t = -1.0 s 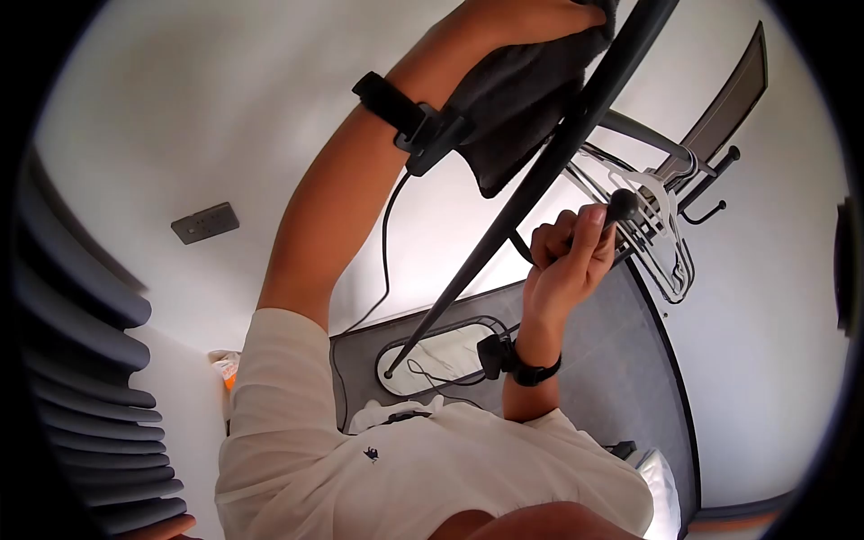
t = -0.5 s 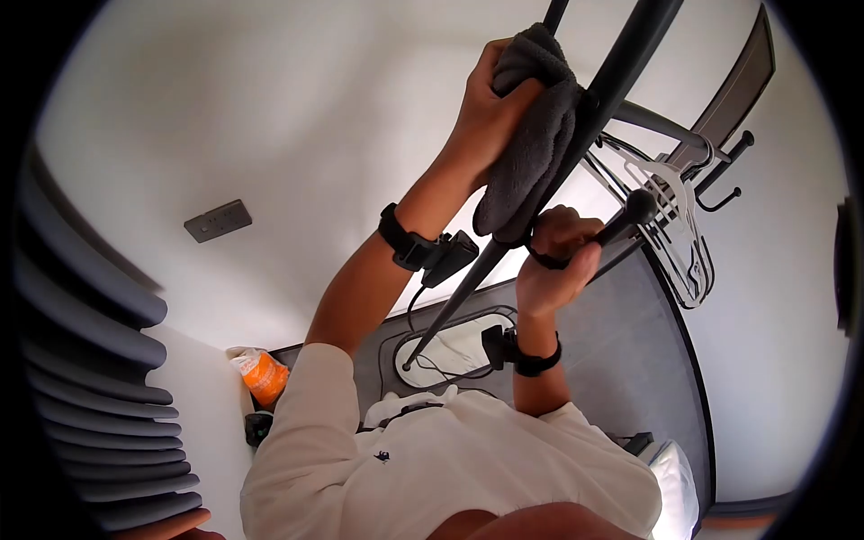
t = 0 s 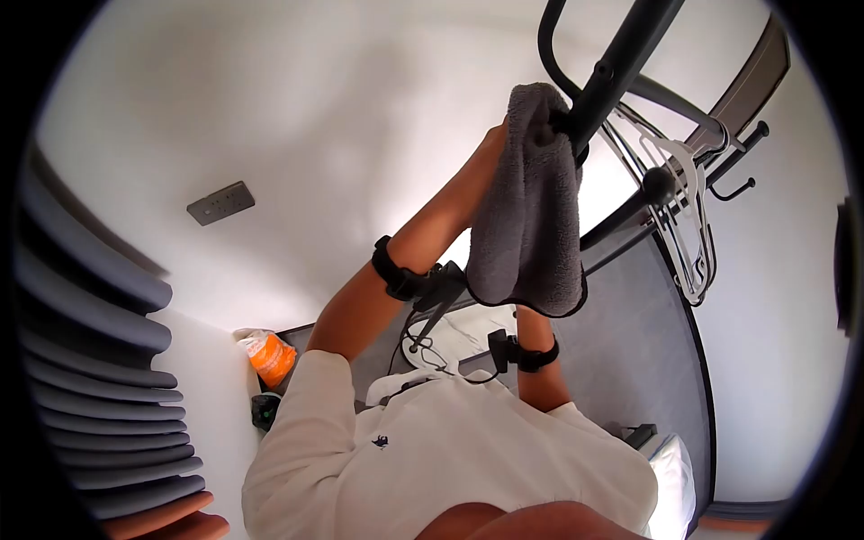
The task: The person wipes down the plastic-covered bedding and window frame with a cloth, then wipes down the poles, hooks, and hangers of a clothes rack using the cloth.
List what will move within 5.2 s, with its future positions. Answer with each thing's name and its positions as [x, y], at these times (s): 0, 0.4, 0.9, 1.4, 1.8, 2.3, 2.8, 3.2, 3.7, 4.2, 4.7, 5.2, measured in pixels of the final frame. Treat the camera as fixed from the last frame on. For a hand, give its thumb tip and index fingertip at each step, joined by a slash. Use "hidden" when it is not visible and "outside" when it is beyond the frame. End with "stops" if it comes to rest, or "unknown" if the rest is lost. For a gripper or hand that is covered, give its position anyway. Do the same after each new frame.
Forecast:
gray cleaning cloth: [531, 202] [474, 244] [465, 266] [492, 243] [496, 254] [530, 231] [538, 221] [500, 239] [489, 239] [487, 249] [520, 220] [486, 246]
left hand: [544, 118]/[561, 129] [495, 214]/[498, 191] [465, 280]/[457, 251] [482, 248]/[477, 211] [504, 246]/[499, 215] [523, 225]/[534, 181] [523, 212]/[523, 190] [469, 232]/[467, 212] [464, 332]/[475, 248] [447, 450]/[452, 420] [517, 434]/[543, 406] [342, 307]/[315, 230]
right hand: [536, 234]/[529, 204] [517, 207]/[522, 182] [513, 219]/[510, 244] [514, 286]/[539, 248] [528, 257]/[543, 236] [543, 239]/[551, 220] [533, 217]/[542, 198] [504, 254]/[511, 233] [515, 233]/[524, 214] [499, 237]/[509, 228] [532, 200]/[539, 197] [512, 230]/[521, 241]

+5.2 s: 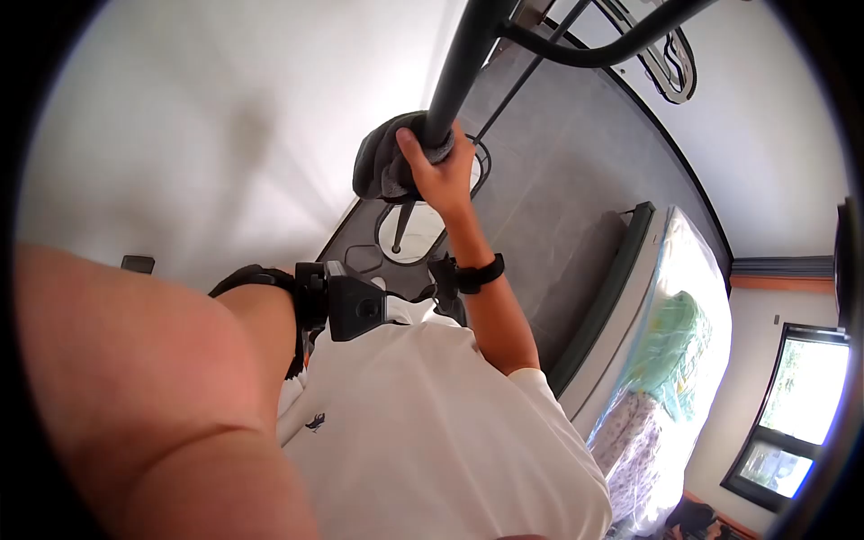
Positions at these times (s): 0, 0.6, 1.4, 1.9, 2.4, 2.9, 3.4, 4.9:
gray cleaning cloth: [389, 157] [397, 124] [460, 164] [487, 177] [487, 220] [527, 221] [512, 197] [531, 144]
right hand: [409, 119]/[428, 121] [424, 85]/[452, 83] [469, 159]/[479, 150] [520, 218]/[535, 137] [478, 239]/[488, 211] [548, 227]/[571, 196] [520, 180]/[543, 121] [512, 127]/[585, 147]

